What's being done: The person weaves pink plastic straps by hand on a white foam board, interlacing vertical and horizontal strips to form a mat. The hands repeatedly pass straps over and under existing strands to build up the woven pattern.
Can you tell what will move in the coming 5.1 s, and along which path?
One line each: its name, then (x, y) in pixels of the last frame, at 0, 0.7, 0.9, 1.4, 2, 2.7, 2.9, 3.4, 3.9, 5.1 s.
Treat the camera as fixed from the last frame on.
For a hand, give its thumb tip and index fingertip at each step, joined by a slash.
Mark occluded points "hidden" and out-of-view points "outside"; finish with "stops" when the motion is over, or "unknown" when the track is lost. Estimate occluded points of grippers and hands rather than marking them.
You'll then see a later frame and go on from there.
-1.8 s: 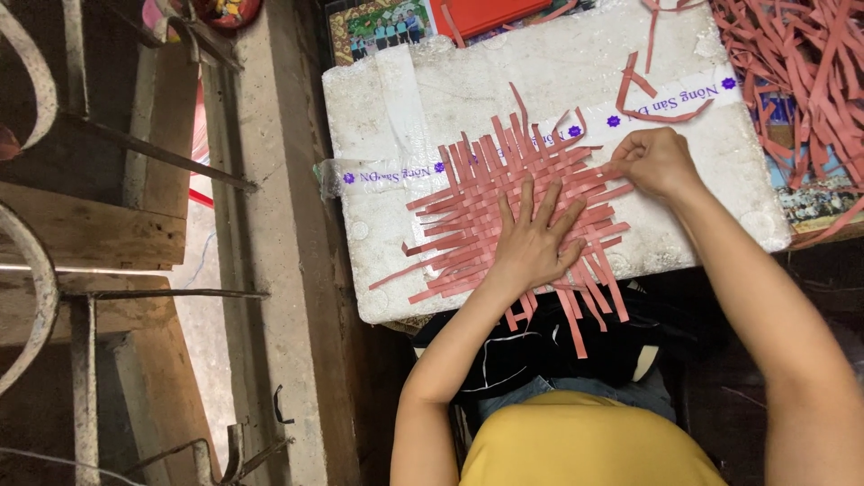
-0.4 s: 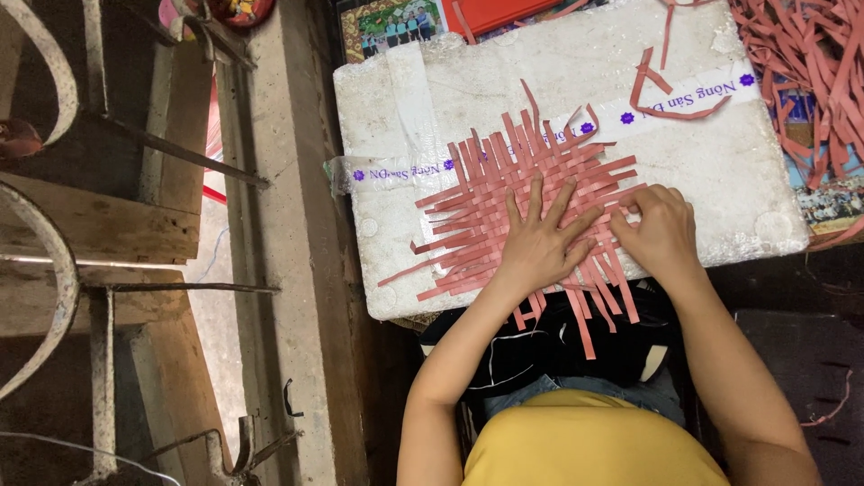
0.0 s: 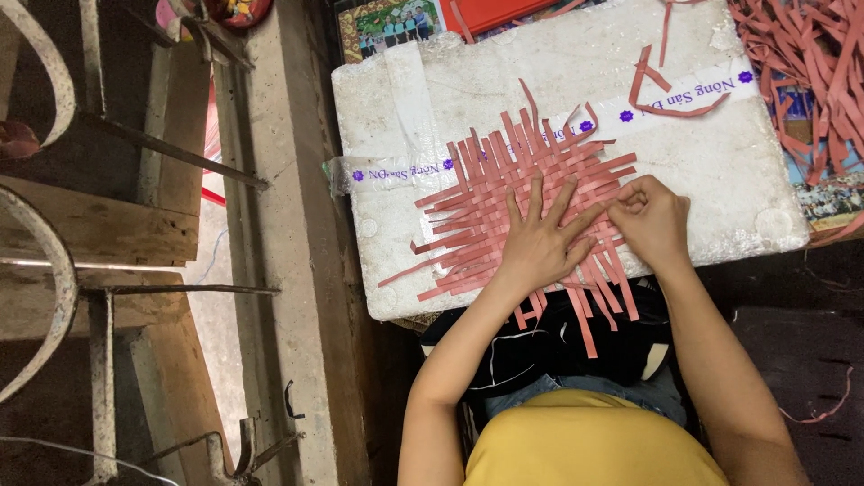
left hand: (593, 241)/(602, 207) (591, 242)/(597, 207) (593, 246)/(598, 204) (596, 239)/(567, 179) (593, 244)/(590, 196) (594, 245)/(593, 196) (597, 246)/(599, 198) (596, 250)/(601, 209) (597, 250)/(601, 207) (605, 261)/(604, 207)
right hand: (608, 207)/(618, 201) (626, 200)/(626, 189) (619, 199)/(624, 197) (628, 189)/(633, 194) (644, 192)/(641, 196) (659, 186)/(667, 175) (658, 228)/(675, 204) (619, 241)/(635, 221) (643, 238)/(632, 213) (623, 230)/(634, 218)

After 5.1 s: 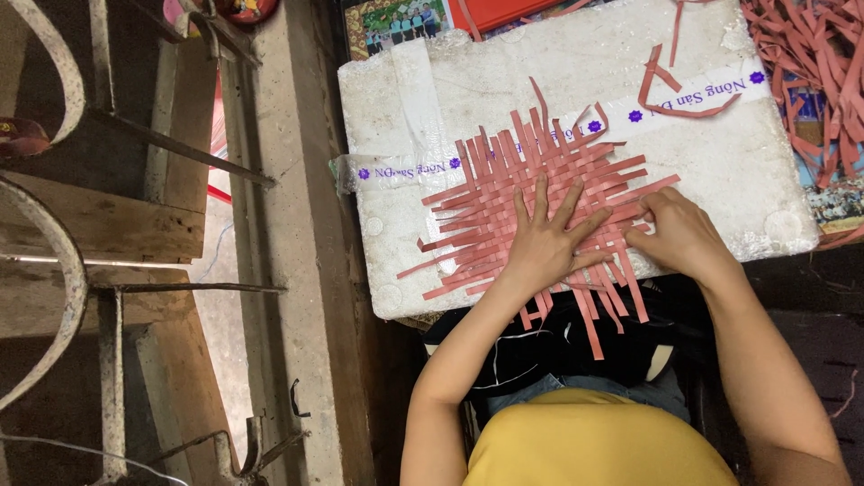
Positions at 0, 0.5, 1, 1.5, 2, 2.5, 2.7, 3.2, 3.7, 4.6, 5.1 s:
left hand: (609, 262)/(609, 208) (611, 263)/(612, 209) (612, 259)/(612, 209) (610, 260)/(611, 209) (611, 262)/(608, 214) (564, 178)/(567, 159) (552, 127)/(551, 119) (598, 122)/(574, 116) (587, 119)/(575, 122) (571, 122)/(568, 121) (573, 117)/(567, 117)
right hand: (628, 231)/(640, 219) (625, 224)/(633, 224) (625, 221)/(638, 231) (639, 223)/(647, 221) (619, 265)/(618, 255) (602, 269)/(621, 244) (601, 267)/(623, 241) (599, 268)/(621, 240) (600, 268)/(619, 239) (599, 211)/(605, 193) (610, 190)/(603, 179)

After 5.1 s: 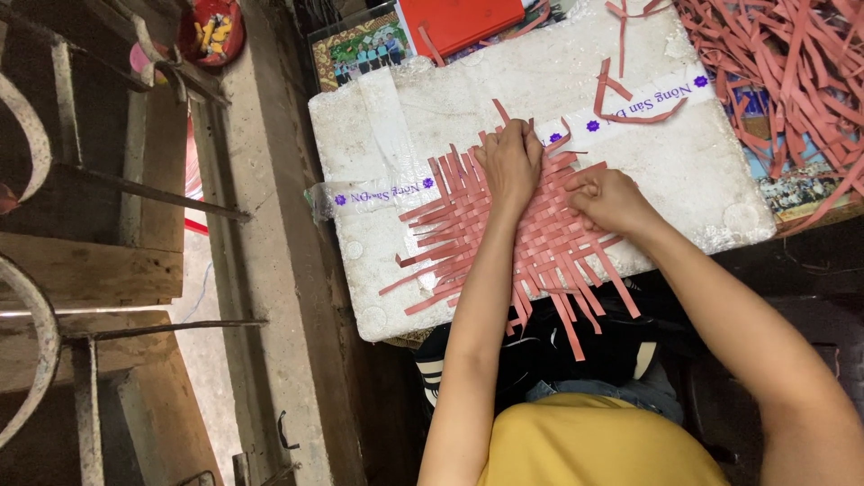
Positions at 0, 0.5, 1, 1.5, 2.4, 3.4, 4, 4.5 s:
left hand: (533, 137)/(528, 137) (529, 134)/(527, 136) (532, 132)/(529, 126) (537, 205)/(546, 177) (549, 211)/(568, 199) (554, 216)/(566, 201) (582, 224)/(569, 202) (584, 230)/(572, 205)
right hand: (574, 203)/(568, 193) (569, 205)/(565, 188) (569, 212)/(561, 189) (572, 211)/(558, 190) (586, 241)/(578, 221) (592, 250)/(579, 235) (585, 277)/(582, 268) (590, 280)/(585, 270)

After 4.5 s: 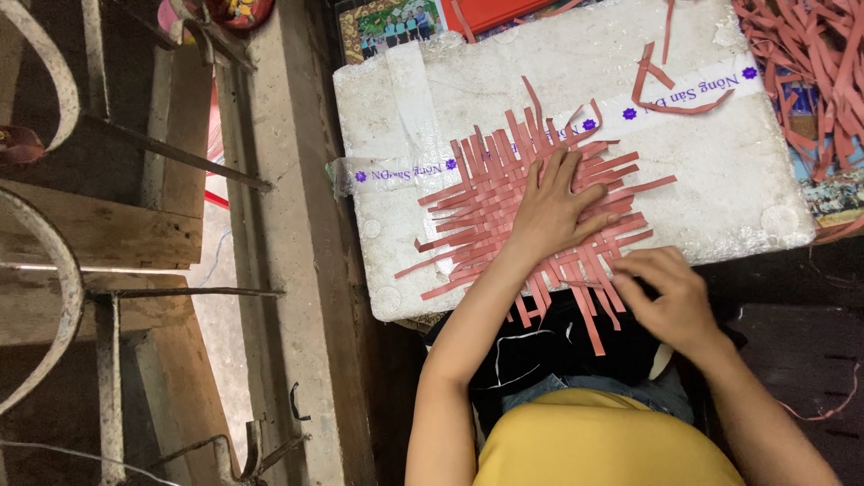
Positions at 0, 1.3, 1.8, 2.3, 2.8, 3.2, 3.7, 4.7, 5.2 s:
pink woven strap mat: (535, 213) (521, 197) (528, 188) (531, 178) (517, 172) (508, 182) (503, 182) stops
left hand: (615, 223)/(603, 196) (614, 191)/(593, 162) (569, 129)/(558, 132) (508, 102)/(519, 64) (462, 123)/(460, 118) (439, 161)/(430, 171) (440, 161)/(435, 160) (437, 229)/(430, 216) (454, 230)/(455, 222)
right hand: (617, 276)/(613, 265) (621, 264)/(607, 260) (640, 172)/(630, 176) (567, 269)/(579, 241) (578, 236)/(591, 239) (606, 209)/(609, 203) (524, 198)/(526, 168) stops

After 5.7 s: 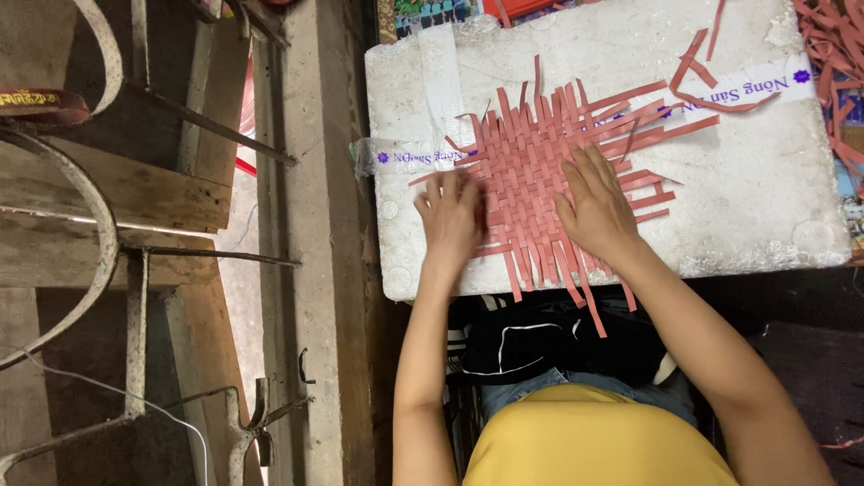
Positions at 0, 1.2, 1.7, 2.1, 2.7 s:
left hand: (477, 208)/(479, 196) (488, 176)/(477, 161) (490, 170)/(507, 126) (486, 165)/(509, 130) (573, 155)/(562, 115)
right hand: (555, 194)/(563, 165) (562, 165)/(562, 134) (563, 164)/(563, 131) (559, 165)/(561, 134) (574, 157)/(564, 117)

